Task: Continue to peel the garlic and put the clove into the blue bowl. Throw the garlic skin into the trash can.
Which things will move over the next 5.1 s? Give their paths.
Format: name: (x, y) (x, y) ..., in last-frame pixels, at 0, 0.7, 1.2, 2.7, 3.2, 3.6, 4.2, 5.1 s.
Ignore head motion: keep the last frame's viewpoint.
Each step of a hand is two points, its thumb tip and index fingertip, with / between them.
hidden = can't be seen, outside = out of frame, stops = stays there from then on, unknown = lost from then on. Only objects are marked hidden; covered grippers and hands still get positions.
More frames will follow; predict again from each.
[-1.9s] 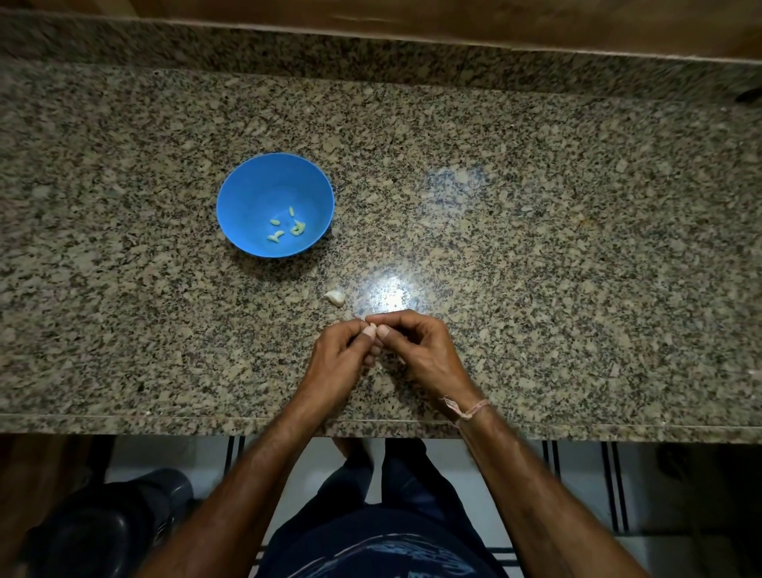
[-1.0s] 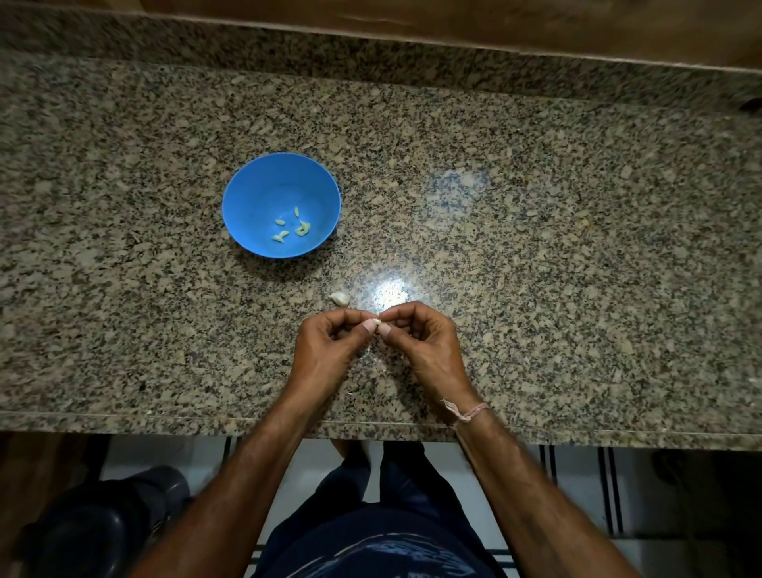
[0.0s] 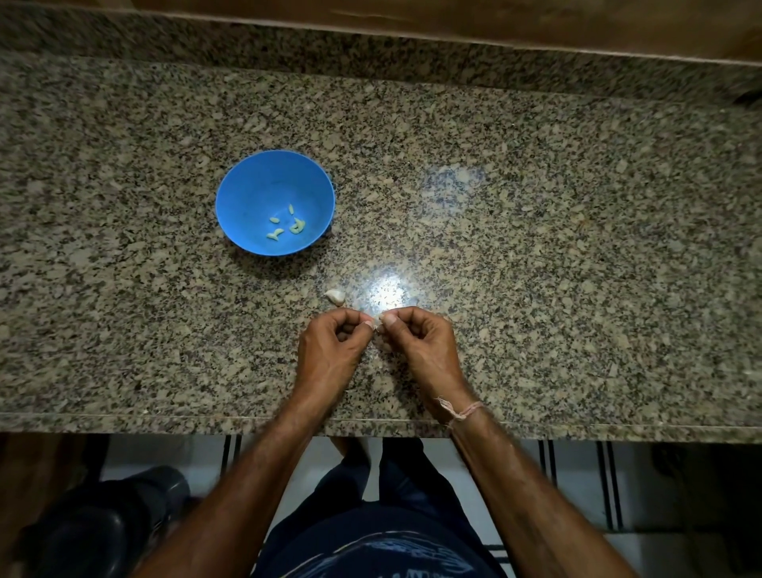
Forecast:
garlic skin scraps: hidden hidden hidden (385, 333) (379, 326) (325, 327) (332, 346) outside
left hand: (369, 320)/(372, 321) (376, 321)/(372, 328) (369, 321)/(376, 313) (384, 348)/(375, 314) (376, 320)/(381, 325) (330, 324)/(329, 325) (338, 345)/(337, 348) (89, 576)/outside
right hand: (386, 320)/(383, 319) (380, 322)/(379, 323) (382, 317)/(383, 335) (406, 351)/(409, 320) (415, 347)/(414, 318) (366, 352)/(357, 333) (368, 337)/(367, 338) (143, 529)/(121, 555)

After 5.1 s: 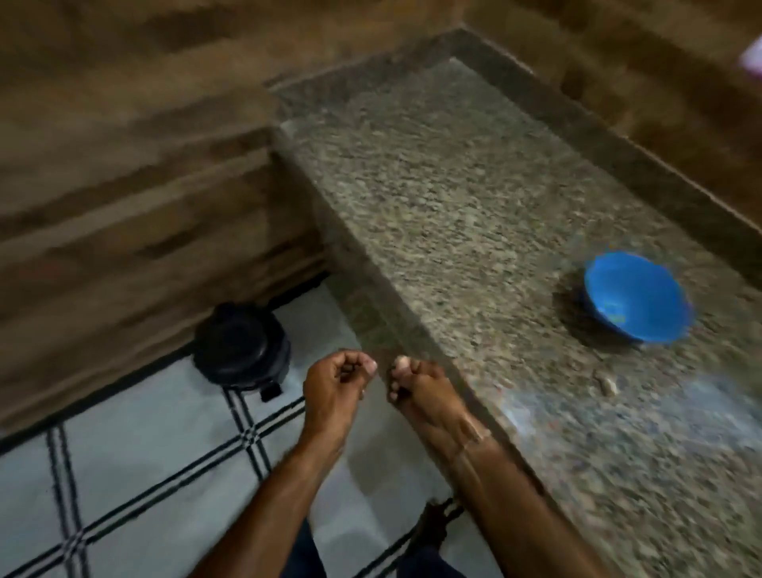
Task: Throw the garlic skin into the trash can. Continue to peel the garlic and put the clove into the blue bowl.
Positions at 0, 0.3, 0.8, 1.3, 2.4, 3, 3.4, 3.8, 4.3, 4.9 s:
unpeeled white garlic piece: (608, 385) (608, 385) (608, 385) (608, 385) (608, 385) (608, 385) (608, 385) (608, 385) (608, 385) (634, 393)
garlic skin scraps: (367, 365) (176, 367) (121, 341) (219, 346) hidden hidden hidden hidden hidden hidden
left hand: (370, 364)/(372, 369) (181, 364)/(180, 365) (125, 339)/(124, 338) (209, 353)/(213, 353) (189, 319)/(190, 317) (231, 335)/(236, 306) (459, 394)/(463, 360) (584, 403)/(578, 382) (600, 381)/(600, 380) (639, 340)/(640, 335)
right hand: (393, 374)/(392, 374) (237, 359)/(225, 357) (180, 334)/(170, 332) (228, 343)/(225, 341) (215, 306)/(219, 313) (253, 334)/(266, 325) (493, 414)/(495, 394) (620, 429)/(636, 412) (612, 412)/(653, 387) (609, 386)/(606, 384)

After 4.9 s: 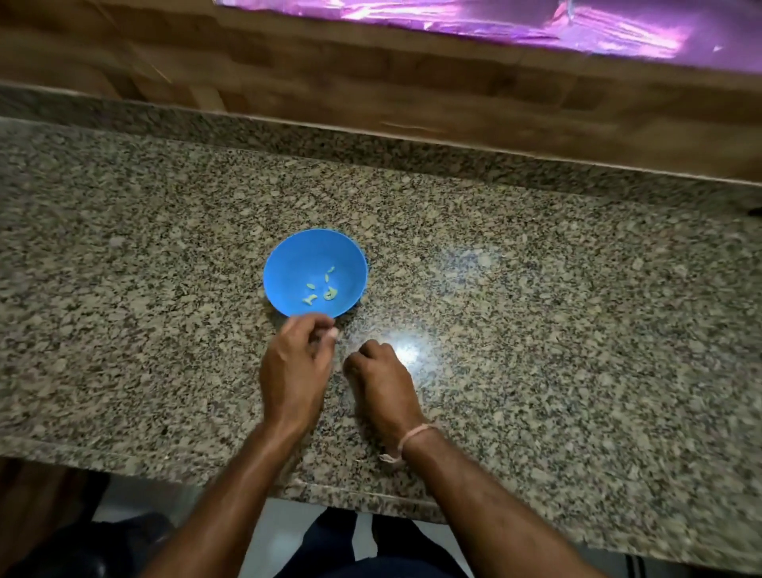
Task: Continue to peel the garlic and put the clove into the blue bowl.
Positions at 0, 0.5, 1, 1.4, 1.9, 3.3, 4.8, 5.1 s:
unpeeled white garlic piece: (371, 360) (385, 357) (393, 354) (397, 355) (392, 361) (360, 368) stops
left hand: (329, 328)/(329, 321) (381, 358)/(384, 346) (388, 362)/(389, 343) (395, 364)/(394, 342) (392, 366)/(390, 348) (372, 383)/(359, 354) (387, 399)/(384, 392) (391, 398)/(390, 393)
right hand: (350, 374)/(347, 373) (387, 361)/(389, 356) (400, 361)/(403, 352) (408, 361)/(406, 352) (403, 366)/(401, 355) (397, 401)/(399, 402) (399, 393)/(400, 405) (401, 393)/(403, 405)

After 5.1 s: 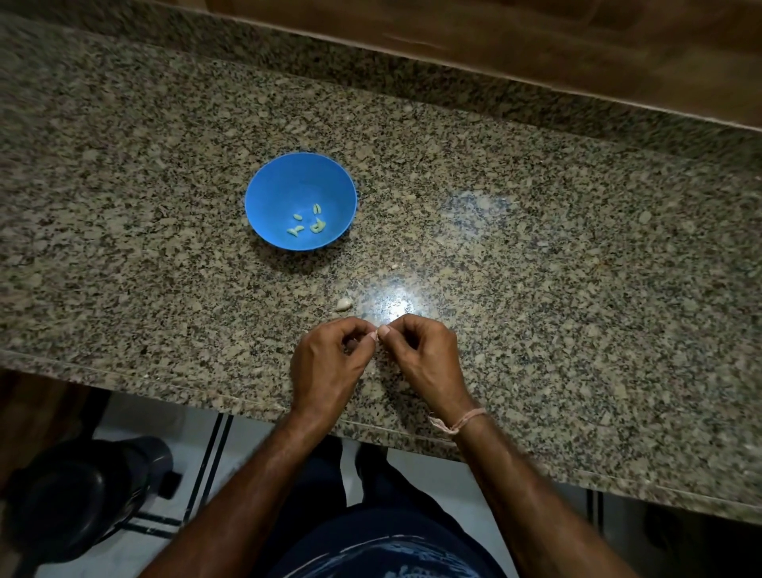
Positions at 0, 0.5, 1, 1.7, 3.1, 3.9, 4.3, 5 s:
small garlic clove: (377, 334) (382, 337) (382, 338) (381, 335) (389, 339) (384, 329) (382, 329) (394, 331)
left hand: (372, 332)/(371, 327) (375, 335)/(378, 330) (380, 333)/(375, 337) (380, 332)/(378, 335) (370, 331)/(372, 333) (381, 331)/(379, 330) (379, 329)/(381, 333) (383, 337)/(384, 339)
right hand: (383, 327)/(384, 340) (384, 329)/(388, 341) (387, 330)/(385, 348) (383, 329)/(385, 345) (391, 338)/(387, 338) (390, 333)/(388, 325) (387, 333)/(385, 325) (398, 327)/(393, 321)

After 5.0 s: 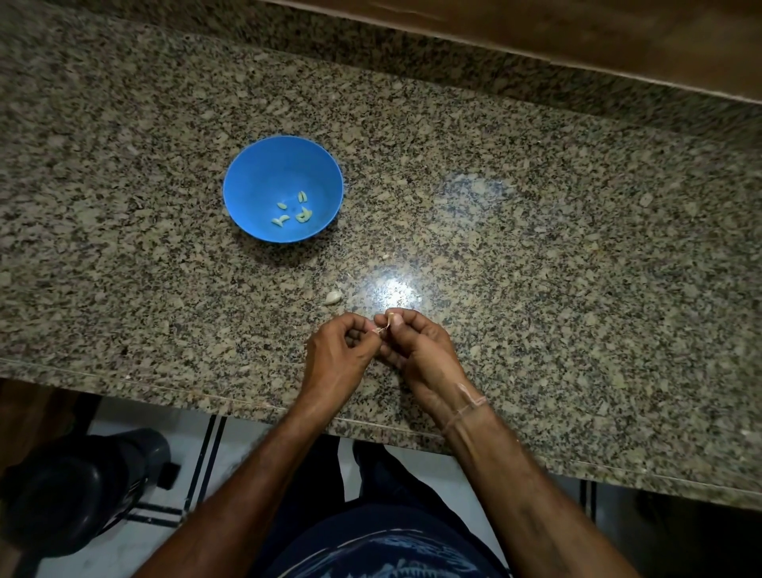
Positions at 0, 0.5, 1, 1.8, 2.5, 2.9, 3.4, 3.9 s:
left hand: (374, 332)/(375, 333) (375, 321)/(375, 317) (377, 324)/(376, 321) (375, 325)/(373, 326) (369, 334)/(369, 334) (375, 324)/(378, 318) (369, 324)/(371, 331) (369, 318)/(378, 341)
right hand: (389, 321)/(385, 315) (387, 324)/(385, 321) (385, 329)/(387, 324) (383, 330)/(384, 325) (390, 318)/(383, 329) (386, 314)/(385, 333) (380, 327)/(377, 345) (381, 316)/(387, 341)

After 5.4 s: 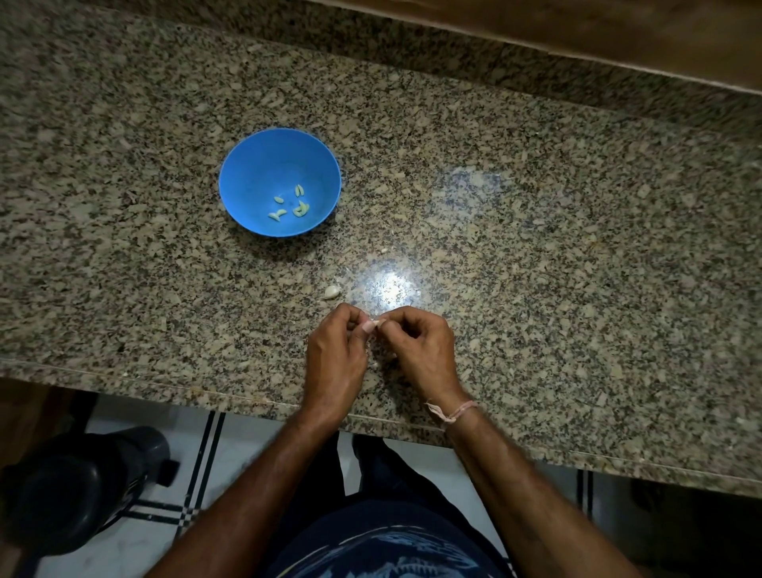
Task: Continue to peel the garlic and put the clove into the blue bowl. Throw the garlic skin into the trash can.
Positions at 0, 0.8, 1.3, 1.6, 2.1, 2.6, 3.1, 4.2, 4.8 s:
small garlic clove: (375, 322) (376, 321) (365, 323) (311, 309) stops
garlic skin scraps: hidden hidden hidden (373, 322) (373, 322) (368, 322) (347, 333) (342, 353) (298, 371)
left hand: (367, 320)/(368, 323) (368, 314)/(377, 321) (362, 318)/(370, 328) (312, 314)/(307, 303) (367, 326)/(372, 298) (364, 314)/(366, 323) (351, 332)/(348, 336) (345, 348)/(343, 356) (298, 370)/(294, 377)
right hand: (381, 321)/(379, 324) (378, 324)/(381, 318) (373, 323)/(371, 319) (381, 342)/(385, 309) (391, 328)/(391, 292) (384, 280)/(394, 241) (392, 355)/(388, 313) (379, 358)/(380, 352) (330, 348)/(326, 358)

